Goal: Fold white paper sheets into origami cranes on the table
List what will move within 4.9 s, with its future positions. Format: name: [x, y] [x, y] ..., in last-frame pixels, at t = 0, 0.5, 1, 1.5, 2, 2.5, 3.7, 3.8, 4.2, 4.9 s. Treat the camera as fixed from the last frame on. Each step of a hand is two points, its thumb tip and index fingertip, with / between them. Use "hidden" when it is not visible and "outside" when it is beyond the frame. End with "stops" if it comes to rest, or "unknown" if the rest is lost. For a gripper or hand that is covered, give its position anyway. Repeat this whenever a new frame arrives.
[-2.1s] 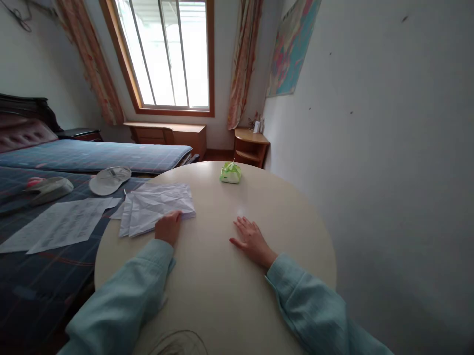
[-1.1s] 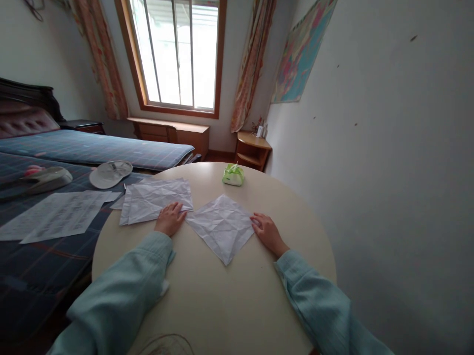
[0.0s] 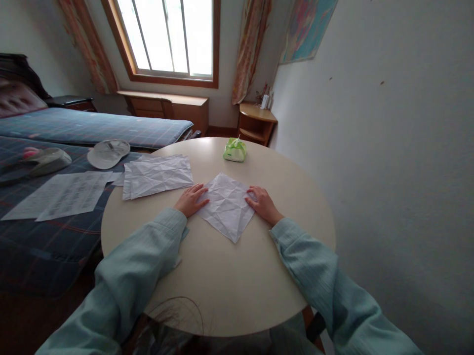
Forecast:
creased square white paper sheet: [226, 206] [225, 206] [225, 208] [224, 206] [229, 182] [225, 197] [226, 204] stops
left hand: [209, 200]/[208, 190] [209, 200]/[208, 189] [206, 199]/[206, 183] [203, 194]/[204, 181] [205, 192]/[191, 176] [207, 195]/[207, 193] stops
right hand: [247, 198]/[246, 193] [247, 199]/[246, 193] [247, 200]/[248, 187] [255, 197]/[251, 193] [260, 189]/[259, 188] [246, 197]/[246, 191] [249, 196]/[245, 194] [250, 196]/[246, 194] [254, 196]/[248, 197] [246, 202]/[247, 193]

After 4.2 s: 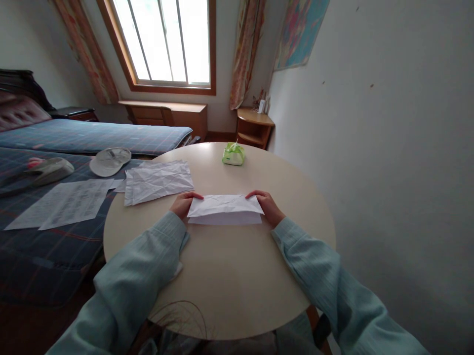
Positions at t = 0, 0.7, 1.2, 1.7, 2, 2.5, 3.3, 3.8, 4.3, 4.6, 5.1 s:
left hand: [201, 202]/[202, 199] [204, 202]/[205, 196] [222, 209]/[226, 200] [227, 213]/[229, 200] [222, 209]/[220, 197] [208, 200]/[202, 190] [202, 193]/[196, 186] [200, 192]/[194, 186] [198, 197]/[196, 190] stops
right hand: [254, 198]/[247, 200] [245, 204]/[247, 196] [248, 203]/[244, 198] [230, 213]/[225, 201] [231, 212]/[227, 201] [233, 212]/[229, 201] [233, 215]/[228, 205] stops

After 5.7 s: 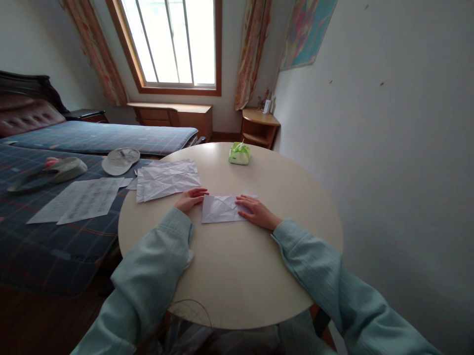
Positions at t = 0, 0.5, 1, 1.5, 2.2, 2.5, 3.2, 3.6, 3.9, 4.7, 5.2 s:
creased square white paper sheet: [227, 208] [226, 208] [226, 207] [226, 208] [226, 207] [226, 207] [233, 206] [235, 206] [239, 207] [237, 205] [231, 206]
left hand: [206, 199]/[207, 191] [203, 197]/[203, 192] [203, 194]/[203, 191] [204, 193]/[204, 191] [205, 193]/[204, 191] [202, 193]/[203, 191] [234, 211]/[235, 202] [234, 211]/[234, 200] [235, 213]/[237, 202] [236, 210]/[235, 200] [225, 205]/[231, 199]

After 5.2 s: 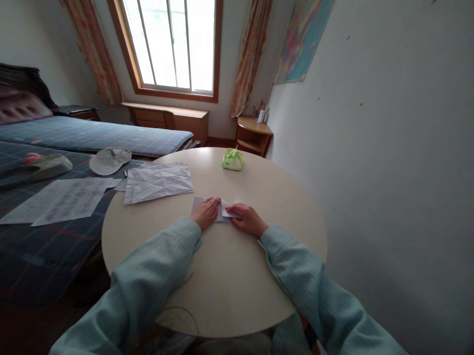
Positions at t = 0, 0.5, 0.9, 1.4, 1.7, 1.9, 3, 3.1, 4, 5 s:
creased square white paper sheet: [222, 210] [222, 211] [222, 212] [222, 213] [222, 206] [223, 206] [206, 200] [213, 198] [224, 200] [230, 209]
left hand: [216, 210]/[223, 203] [218, 209]/[225, 203] [218, 209]/[225, 203] [226, 212]/[228, 206] [221, 209]/[222, 199] [222, 212]/[222, 200] [219, 206]/[222, 205] [214, 197]/[217, 200] [206, 195]/[205, 194] [216, 214]/[226, 211]
right hand: [235, 219]/[226, 214] [234, 221]/[228, 221] [229, 221]/[227, 222] [230, 217]/[224, 216] [238, 209]/[231, 210] [236, 209]/[234, 205] [236, 203]/[235, 198] [237, 202]/[237, 195] [240, 201]/[244, 194] [237, 208]/[246, 191]

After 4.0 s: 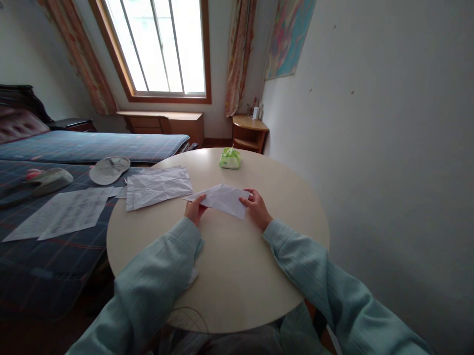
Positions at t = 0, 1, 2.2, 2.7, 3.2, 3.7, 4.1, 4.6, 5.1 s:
creased square white paper sheet: [224, 199] [231, 207] [225, 210] [225, 212] [225, 212] [224, 212] [224, 212] [224, 209] [224, 206]
left hand: [207, 196]/[205, 194] [218, 213]/[228, 209] [217, 209]/[219, 199] [217, 208]/[223, 204] [219, 209]/[223, 204] [224, 214]/[224, 204] [223, 213]/[224, 203] [228, 218]/[225, 201] [225, 213]/[221, 200]
right hand: [241, 198]/[244, 191] [239, 206]/[245, 188] [242, 209]/[235, 213] [243, 210]/[236, 213] [241, 210]/[236, 213] [231, 214]/[229, 210] [231, 215]/[225, 211] [232, 213]/[226, 209] [234, 211]/[228, 208]

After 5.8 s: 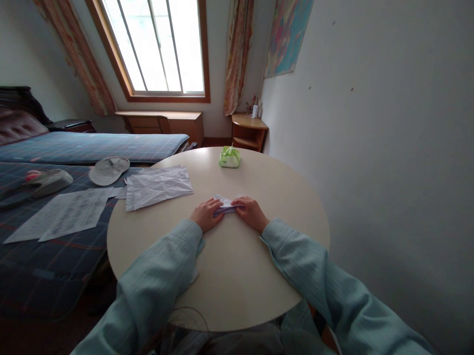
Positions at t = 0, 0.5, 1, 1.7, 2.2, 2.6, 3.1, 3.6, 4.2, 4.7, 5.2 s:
creased square white paper sheet: [225, 205] [223, 205] [225, 205] [223, 208] [225, 212] [226, 211] [225, 212] [227, 214] [225, 216] stops
left hand: [223, 214]/[224, 205] [216, 211]/[222, 202] [211, 209]/[222, 200] [212, 205]/[219, 197] [216, 206]/[223, 198] [214, 207]/[225, 197] [210, 208]/[221, 197] [218, 205]/[221, 204] [219, 204]/[219, 201] [220, 202]/[215, 204] [218, 204]/[218, 205]

